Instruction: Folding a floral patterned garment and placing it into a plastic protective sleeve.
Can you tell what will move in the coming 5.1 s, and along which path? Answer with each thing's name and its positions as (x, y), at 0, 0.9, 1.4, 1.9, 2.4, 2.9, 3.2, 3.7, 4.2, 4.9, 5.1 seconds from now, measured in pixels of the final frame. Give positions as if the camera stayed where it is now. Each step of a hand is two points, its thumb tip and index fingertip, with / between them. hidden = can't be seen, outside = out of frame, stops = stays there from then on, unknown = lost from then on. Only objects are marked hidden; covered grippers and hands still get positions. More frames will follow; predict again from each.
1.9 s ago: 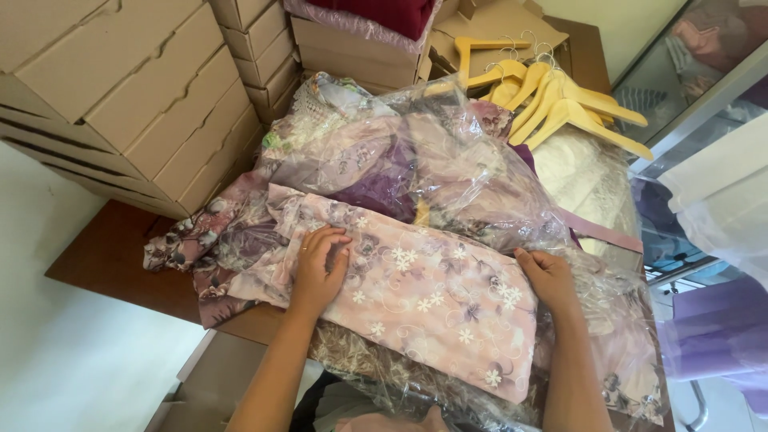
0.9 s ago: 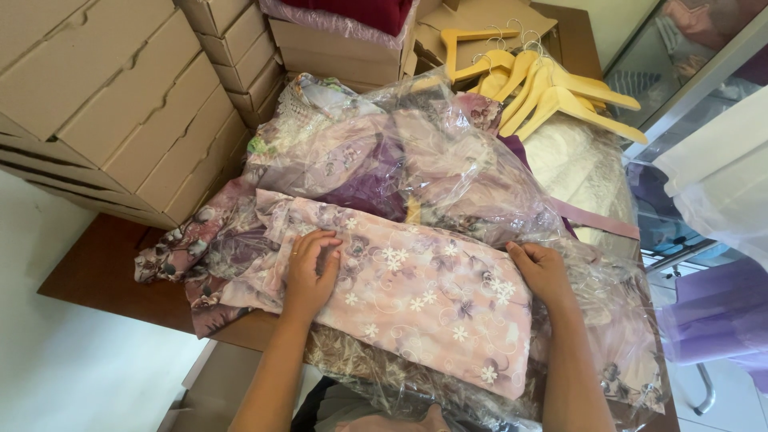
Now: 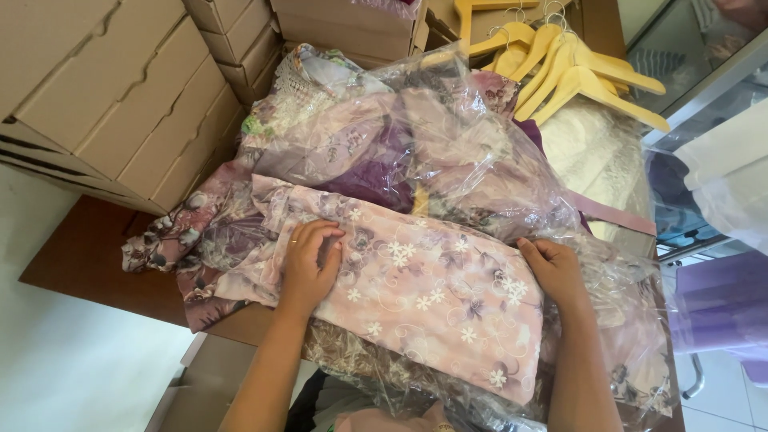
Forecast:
pink floral garment: (398, 283) (400, 286) (386, 280) (385, 277) (347, 266) (342, 269) (335, 259) (334, 256) (318, 253) (277, 249) (271, 251)
left hand: (338, 245)/(338, 233) (351, 266)/(355, 259) (424, 310)/(432, 288) (422, 312)/(430, 278) (417, 319)/(425, 282) (375, 334)/(382, 297) (412, 355)/(416, 313) (416, 356)/(413, 314) (363, 293)/(366, 279) (239, 290)/(179, 261) (224, 276)/(174, 238)
right hand: (522, 242)/(526, 261) (536, 244)/(538, 254) (531, 299)/(531, 297) (518, 287)/(509, 272) (386, 272)/(391, 257) (371, 261)/(383, 246) (367, 253)/(379, 241) (416, 230)/(409, 239) (383, 249)/(378, 250) (287, 286)/(289, 239) (287, 288)/(287, 238)

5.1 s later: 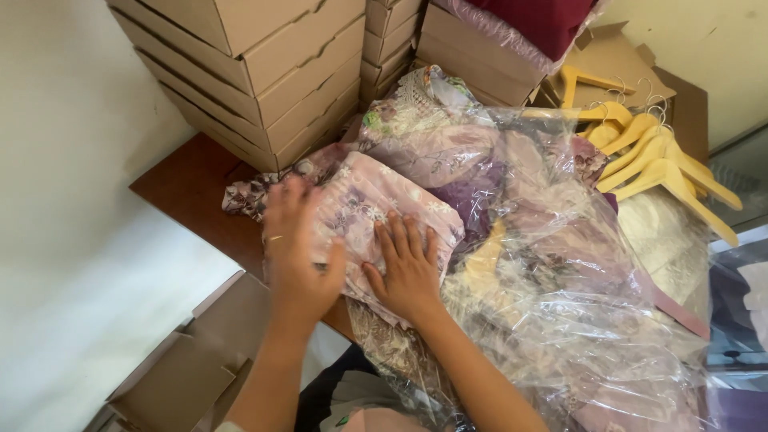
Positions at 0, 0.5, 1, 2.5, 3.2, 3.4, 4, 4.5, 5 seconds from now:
left hand: (335, 234)/(312, 189) (366, 239)/(358, 204) stops
right hand: (366, 266)/(381, 223) (370, 267)/(380, 230) (381, 256)/(394, 226) (407, 251)/(442, 216) (408, 253)/(443, 217) (409, 253)/(443, 217) (409, 253)/(443, 218) (407, 253)/(454, 222) (418, 252)/(452, 249)

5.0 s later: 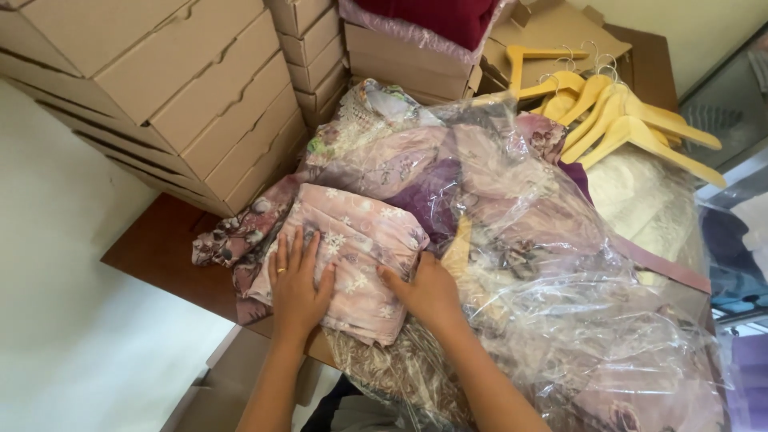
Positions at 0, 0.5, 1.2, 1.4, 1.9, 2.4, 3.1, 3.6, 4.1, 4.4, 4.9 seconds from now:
pink floral garment: (346, 258) (345, 258) (312, 305) (302, 256) (282, 250) (291, 246) (292, 248) (302, 256) (313, 246) (313, 246) (320, 244)
clear plastic sleeve: (510, 264) (510, 264) (510, 264) (510, 264) (510, 264) (510, 264) (510, 264) (510, 264) (515, 260) (509, 257) (494, 259)
left hand: (330, 267)/(314, 234) (328, 266)/(313, 235) (260, 232)/(251, 204) (218, 216)/(224, 193) (253, 275)/(250, 254) (293, 236)/(279, 213) (293, 240)/(277, 221) (390, 252)/(360, 215) (515, 253)/(506, 210) (510, 248)/(507, 216) (339, 235)/(323, 214)
right hand: (381, 270)/(419, 258) (393, 259)/(390, 259) (353, 401)/(343, 391) (345, 349)/(337, 344) (348, 303)/(338, 296) (339, 309)/(324, 290) (342, 310)/(324, 292) (400, 333)/(387, 313) (485, 281)/(485, 265) (484, 276)/(483, 260) (426, 332)/(417, 324)

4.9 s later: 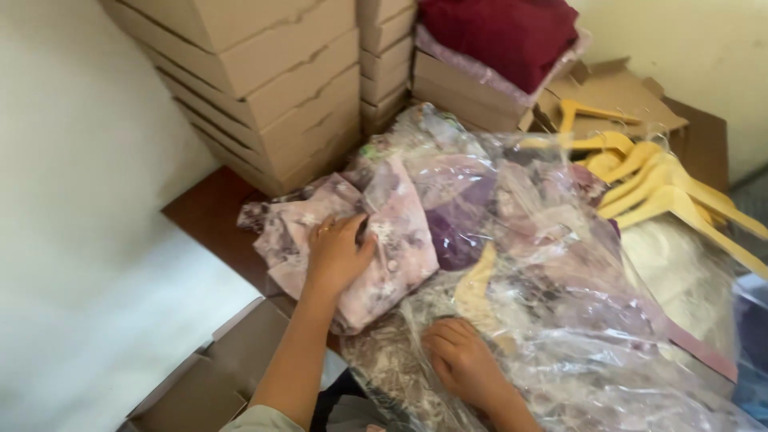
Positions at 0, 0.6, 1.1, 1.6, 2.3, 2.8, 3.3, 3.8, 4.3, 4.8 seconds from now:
clear plastic sleeve: (516, 300) (509, 298) (519, 310) (524, 314) (540, 323) (558, 321) (574, 325) (571, 351) (564, 344) (666, 365)
left hand: (374, 241)/(364, 218) (286, 218)/(277, 215) (386, 246)/(384, 225) (492, 288)/(498, 267) (508, 288)/(503, 282) (509, 302)/(514, 297) (491, 263)/(500, 257) (480, 235)/(484, 218) (483, 230)/(466, 204) (530, 184)/(527, 169)
right hand: (436, 353)/(429, 342) (437, 346)/(431, 337) (455, 337)/(447, 330) (526, 321)/(554, 296) (610, 322)/(628, 320) (644, 332)/(648, 329) (701, 352)/(714, 362) (763, 401)/outside (694, 363)/(702, 357) outside

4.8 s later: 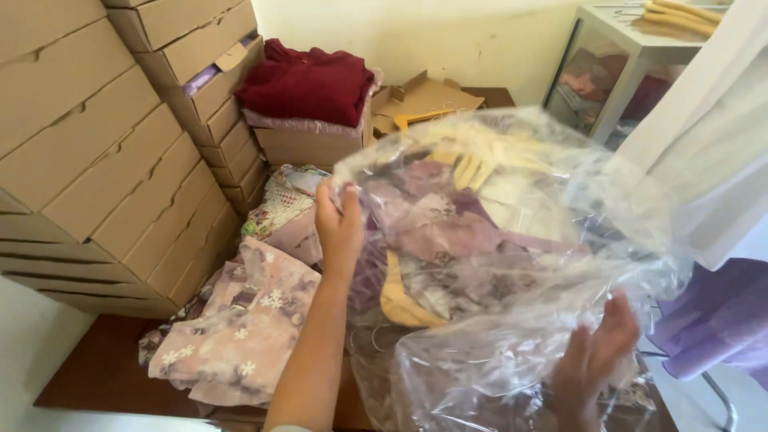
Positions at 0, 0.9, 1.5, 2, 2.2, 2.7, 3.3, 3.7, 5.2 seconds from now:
clear plastic sleeve: (510, 264) (452, 221) (463, 269) (456, 280) (458, 279) (447, 274) (435, 265) (447, 258) (488, 287)
left hand: (351, 189)/(346, 180) (273, 186)/(263, 172) (344, 309)/(348, 279) (335, 312)/(314, 260) (338, 287)/(319, 249) (343, 365)/(321, 302) (307, 349)/(283, 296) (315, 369)/(282, 302) (342, 265)/(335, 245)
right hand: (577, 316)/(615, 297) (659, 300)/(656, 293) (490, 354)/(493, 327) (451, 366)/(460, 327) (405, 396)/(419, 357) (463, 340)/(464, 340) (475, 341)/(472, 341) (534, 318)/(527, 315) (503, 399)/(499, 391)

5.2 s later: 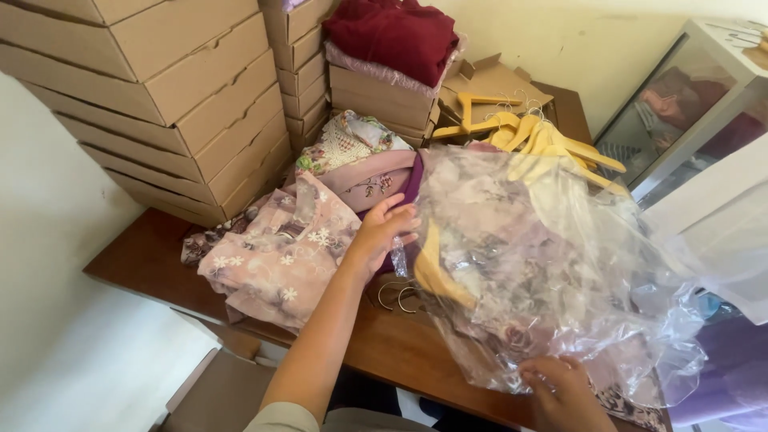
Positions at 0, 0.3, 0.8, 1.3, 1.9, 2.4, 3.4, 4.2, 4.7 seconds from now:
clear plastic sleeve: (546, 270) (544, 268) (537, 276) (538, 270) (534, 254) (519, 265) (466, 260) (452, 250) (500, 262)
left hand: (409, 213)/(400, 194) (394, 195)/(372, 159) (412, 178)/(411, 168) (395, 173)/(399, 170) (406, 233)/(405, 189) (380, 235)/(386, 229) (263, 302)/(263, 294) (249, 253)/(249, 245) (454, 344)/(463, 318)
right hand: (526, 378)/(524, 370) (568, 382)/(560, 375) (596, 408)/(586, 387) (548, 401)/(550, 364) (563, 339)/(565, 333) (490, 362)/(489, 327) (447, 325)/(458, 288) (424, 368)/(428, 313) (493, 349)/(499, 330)

